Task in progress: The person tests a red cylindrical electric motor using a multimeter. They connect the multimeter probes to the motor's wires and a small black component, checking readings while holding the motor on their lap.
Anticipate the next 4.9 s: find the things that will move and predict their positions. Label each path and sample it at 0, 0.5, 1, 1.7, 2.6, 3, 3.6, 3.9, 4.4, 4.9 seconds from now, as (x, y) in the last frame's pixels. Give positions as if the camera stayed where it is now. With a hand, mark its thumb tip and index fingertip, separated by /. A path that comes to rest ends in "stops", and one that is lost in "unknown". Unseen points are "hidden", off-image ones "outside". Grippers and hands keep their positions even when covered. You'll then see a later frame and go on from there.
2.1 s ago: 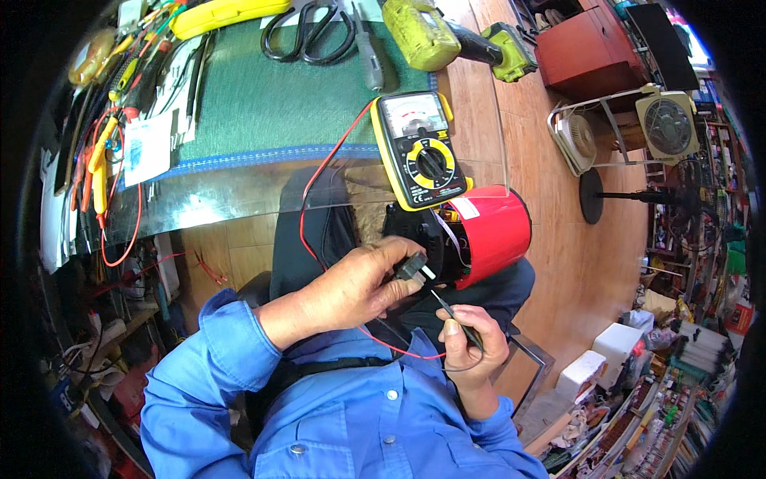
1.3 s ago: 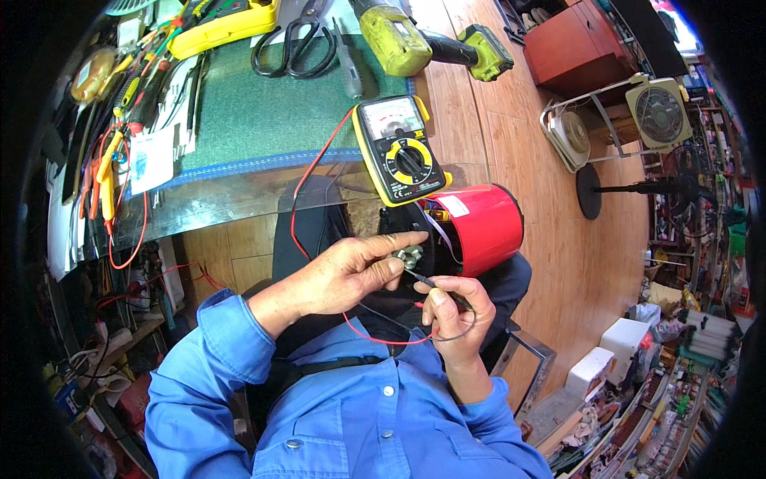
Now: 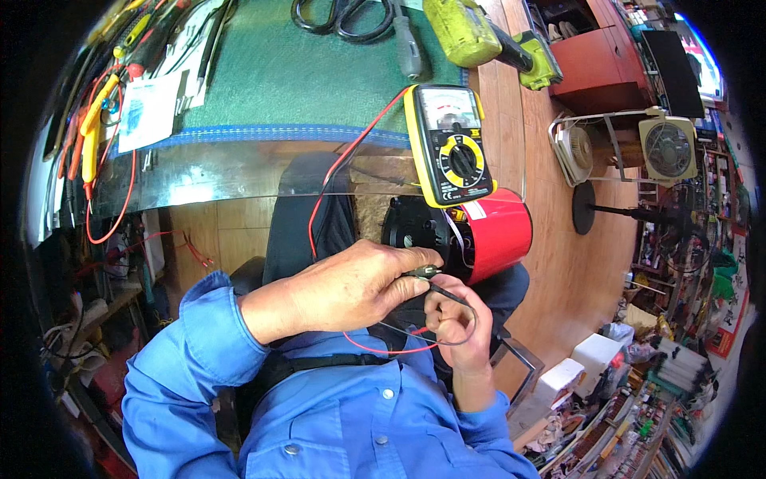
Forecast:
black power plug: (423, 272) (414, 265) (427, 296) (431, 303) hidden hidden (439, 305) stops
red multimeter probe: (423, 329) (417, 321) (489, 278) hidden hidden hidden hidden hidden hidden hidden
left hand: (427, 288)/(436, 260) (415, 281)/(422, 253) (406, 314)/(421, 277) (404, 330)/(441, 283) (427, 340)/(458, 299) (426, 339)/(457, 298) (418, 329)/(453, 290) stops
right hand: (434, 317)/(435, 284) (431, 338)/(416, 327) (497, 292)/(495, 284) (490, 227)/(483, 216) (490, 235)/(475, 219) (488, 230)/(475, 220) (471, 231)/(463, 220) stops

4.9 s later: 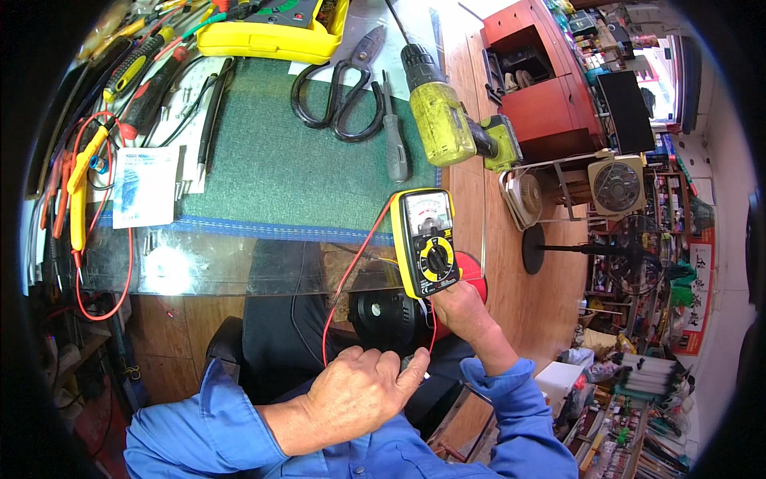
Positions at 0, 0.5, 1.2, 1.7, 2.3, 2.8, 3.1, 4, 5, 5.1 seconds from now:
black power plug: (410, 365) (410, 366) (404, 353) stops
red multimeter probe: hidden hidden (422, 291) hidden hidden hidden hidden (430, 356) (420, 360) (424, 355)
left hand: (394, 387)/(421, 353) (392, 387)/(421, 354) (404, 371)/(406, 336) (409, 371)/(407, 339) (408, 372)/(406, 339) (407, 372)/(406, 339) (407, 372)/(406, 339) (408, 365)/(405, 330) stops
right hand: (432, 296)/(426, 286) (431, 297)/(427, 288) (428, 292)/(425, 281) (429, 293)/(424, 282) (428, 293)/(425, 282) (427, 293)/(425, 283) (427, 294)/(425, 282) (442, 354)/(442, 349) (434, 360)/(422, 356) (440, 356)/(429, 353)

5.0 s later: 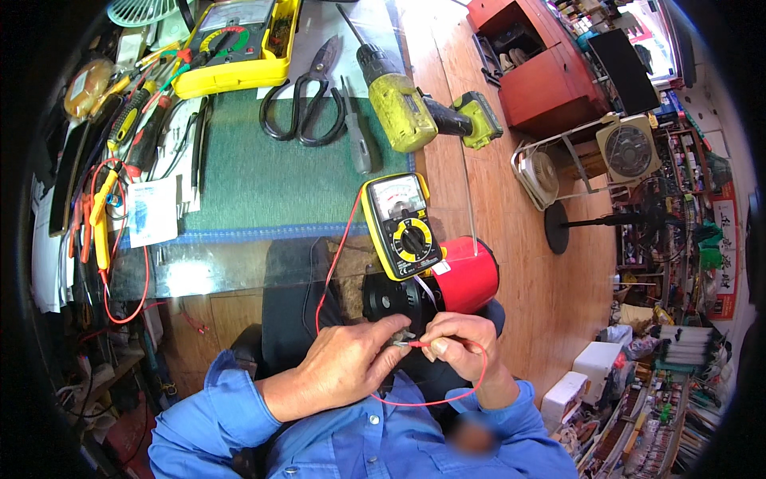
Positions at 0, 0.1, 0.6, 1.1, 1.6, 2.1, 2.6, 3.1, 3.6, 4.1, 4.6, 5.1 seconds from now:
black power plug: (401, 338) (400, 333) (401, 335) (396, 329) (394, 326) (393, 324) (393, 328) (394, 330) (394, 326) (389, 328) (392, 319) (389, 321)
red multimeter probe: (421, 344) (424, 338) (420, 343) (428, 338) (419, 337) (416, 334) (415, 336) (418, 338) (420, 337) (433, 320) (427, 309) (425, 310)
left hand: (405, 353)/(404, 321) (406, 350)/(405, 318) (405, 351)/(403, 320) (404, 346)/(401, 312) (402, 344)/(398, 312) (400, 341)/(397, 312) (400, 344)/(399, 312) (404, 347)/(401, 317) (404, 346)/(407, 311) (402, 346)/(405, 314) (402, 332)/(397, 301) (401, 336)/(393, 317)
right hand: (436, 344)/(424, 340) (440, 338)/(429, 336) (435, 344)/(419, 339) (440, 338)/(425, 332) (430, 341)/(418, 330) (424, 336)/(417, 326) (419, 339)/(420, 327) (421, 341)/(421, 331) (419, 342)/(421, 332) (425, 325)/(430, 317) (423, 315)/(428, 304) (423, 316)/(431, 306)

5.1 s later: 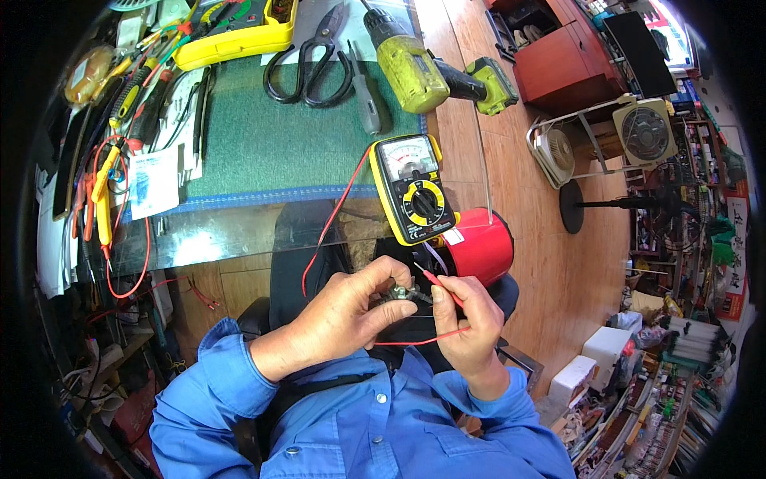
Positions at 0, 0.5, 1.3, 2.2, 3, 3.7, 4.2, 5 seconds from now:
black power plug: (399, 292) (393, 292) hidden (399, 292) (410, 295) (416, 272) (415, 272) (407, 276)
black multimeter probe: (421, 297) (421, 302) (424, 300) (424, 310) (428, 306) (427, 301) (418, 309) (404, 322)
red multimeter probe: (437, 281) (440, 281) (444, 275) (456, 262) (451, 260) (455, 253) (427, 304) (429, 276)
left hand: (411, 308)/(403, 288) (410, 304)/(408, 298) (405, 302)/(407, 293) (404, 316)/(411, 294) (408, 313)/(419, 269) (420, 310)/(428, 247) (423, 296)/(428, 248) (416, 294)/(418, 253)
right hand: (435, 288)/(443, 276) (437, 288)/(441, 278) (443, 283)/(445, 273) (454, 272)/(455, 261) (449, 268)/(449, 260) (456, 263)/(450, 256) (429, 272)/(413, 270) (432, 284)/(424, 279)

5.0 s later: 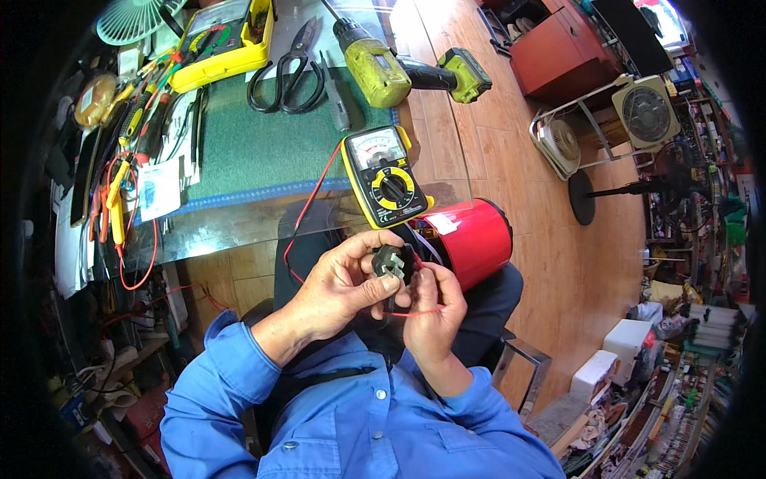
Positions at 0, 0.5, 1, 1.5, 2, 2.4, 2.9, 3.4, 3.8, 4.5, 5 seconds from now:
black power plug: (389, 262) (390, 264) (392, 265) (387, 266) (390, 272) (389, 272) (387, 273) (386, 274) (386, 274) (388, 273) (367, 263)
black multimeter probe: (388, 308) (389, 310) (390, 312) (391, 315) (384, 326) (381, 324) (381, 326) (379, 326) (378, 326) (378, 326) (357, 318)
red multimeter probe: (419, 266) (414, 282) (417, 283) (412, 283) (415, 288) (414, 288) (413, 287) (412, 287) (414, 286) (413, 285) (457, 267)
left hand: (397, 279)/(400, 241) (396, 280)/(404, 244) (398, 285)/(402, 245) (395, 286)/(397, 247) (396, 293)/(393, 256) (397, 295)/(394, 262) (399, 296)/(396, 266) (399, 296)/(396, 266) (399, 296)/(396, 265) (398, 297)/(396, 264) (380, 287)/(379, 250)
right hand: (421, 273)/(414, 269) (420, 291)/(414, 284) (425, 289)/(417, 284) (417, 292)/(409, 285) (418, 296)/(412, 286) (418, 295)/(412, 285) (418, 294)/(412, 284) (418, 294)/(411, 284) (420, 294)/(415, 284) (419, 293)/(412, 283) (461, 272)/(465, 267)

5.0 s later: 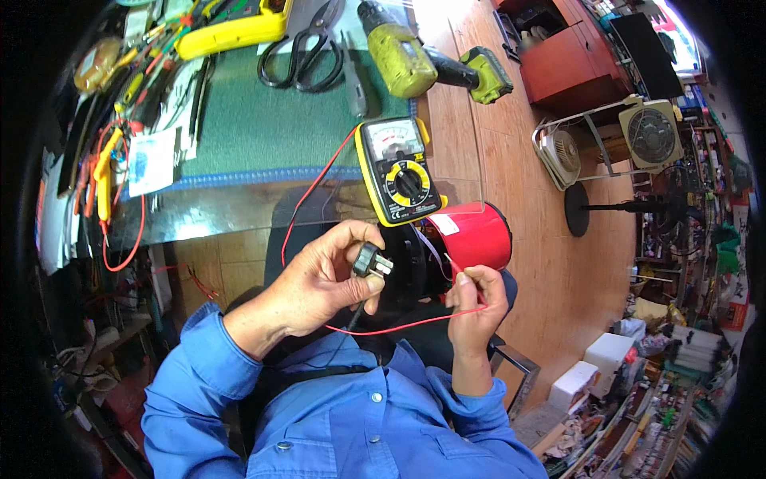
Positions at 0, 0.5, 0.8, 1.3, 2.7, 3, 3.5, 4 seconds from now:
black power plug: (370, 260) (389, 335) (392, 346) (399, 344) hidden (433, 328) (433, 326) (438, 324)
red multimeter probe: (457, 269) (460, 283) (450, 281) (454, 270) (450, 250) stops
left hand: (382, 286)/(384, 247) (386, 352)/(405, 327) (386, 364)/(408, 339) (384, 361)/(411, 331) (419, 365)/(437, 332) (419, 368)/(438, 335) (418, 370)/(449, 330) (418, 369)/(448, 330)
right hand: (461, 275)/(466, 271) (461, 294)/(464, 284) (448, 293)/(450, 281) (452, 284)/(453, 269) (452, 261)/(450, 250) (458, 264)/(444, 253) (462, 268)/(449, 258) (456, 267)/(454, 258)

